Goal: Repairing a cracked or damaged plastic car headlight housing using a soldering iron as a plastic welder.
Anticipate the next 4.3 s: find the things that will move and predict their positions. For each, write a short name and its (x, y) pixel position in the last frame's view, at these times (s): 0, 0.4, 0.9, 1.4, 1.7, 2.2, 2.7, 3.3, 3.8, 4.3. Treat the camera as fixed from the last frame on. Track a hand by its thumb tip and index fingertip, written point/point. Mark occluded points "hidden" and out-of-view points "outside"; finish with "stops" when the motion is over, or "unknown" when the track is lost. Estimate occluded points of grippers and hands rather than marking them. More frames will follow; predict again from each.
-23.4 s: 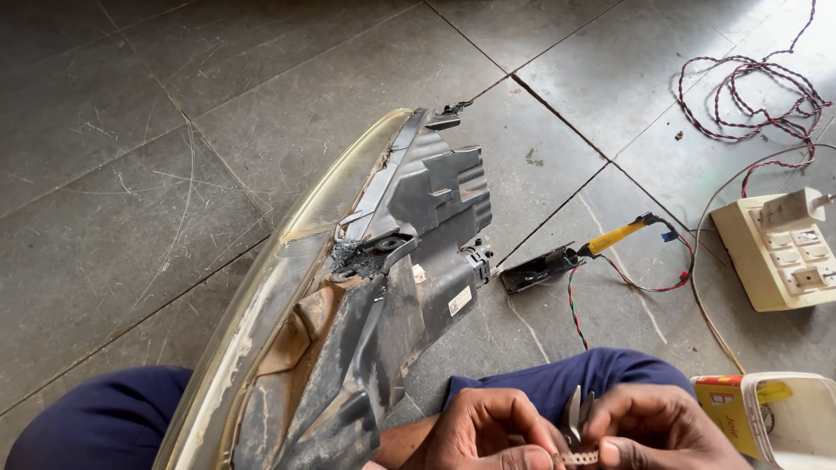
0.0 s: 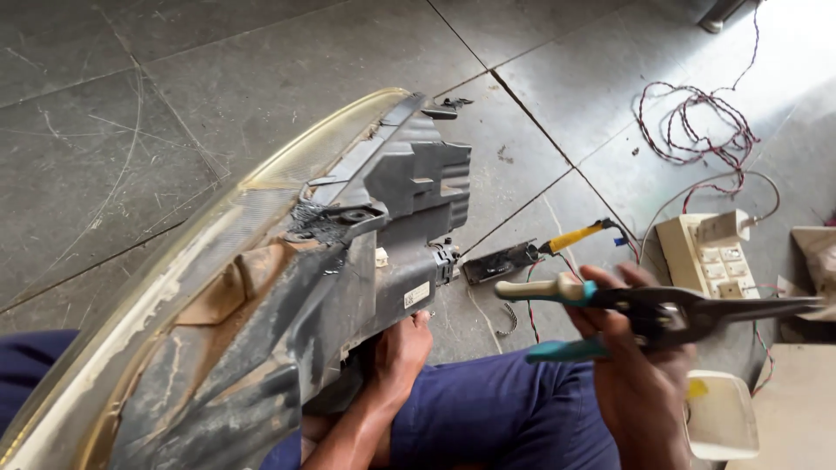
teal-handled tin snips: (653, 317) (506, 304) (464, 312) (468, 314) (477, 315) (512, 308) (511, 308) (491, 318) (474, 327) (476, 324)
left hand: (424, 311)/(410, 300) (414, 310)/(402, 291) (426, 317)/(414, 292) (431, 318)/(415, 296) (426, 321)/(416, 300) (419, 331)/(420, 320) (410, 327)/(416, 318) (405, 312)/(398, 312) (414, 319)/(401, 309) (408, 322)/(401, 317)
right hand: (617, 318)/(630, 271) (476, 307)/(478, 289) (440, 318)/(438, 306) (445, 322)/(440, 309) (453, 317)/(451, 305) (481, 306)/(482, 293) (480, 305)/(480, 292) (459, 317)/(461, 303) (448, 328)/(446, 316) (453, 325)/(454, 314)

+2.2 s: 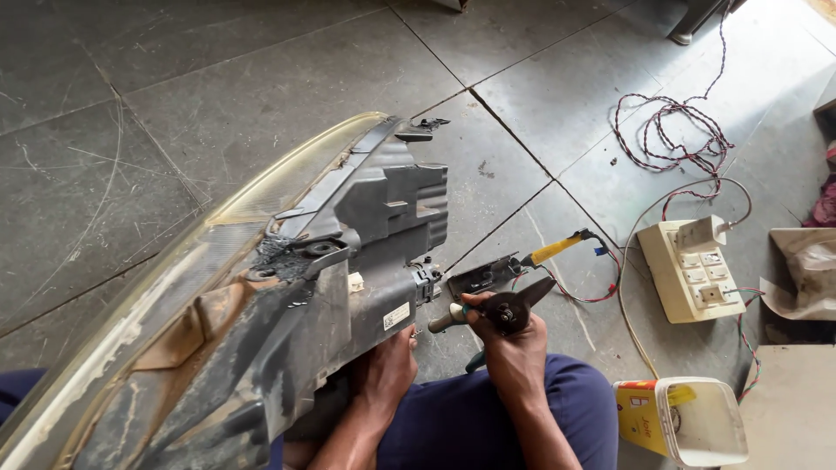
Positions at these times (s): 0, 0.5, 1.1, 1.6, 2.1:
teal-handled tin snips: (499, 313) (498, 313) (479, 324) (462, 333) (464, 330)
left hand: (410, 340)/(410, 329) (401, 336)/(406, 327) (396, 321)/(389, 322) (405, 328)/(392, 319) (400, 331)/(393, 327)
right hand: (469, 312)/(469, 299) (467, 311)/(467, 298) (447, 324)/(448, 310) (437, 335)/(434, 323) (442, 332)/(442, 321)

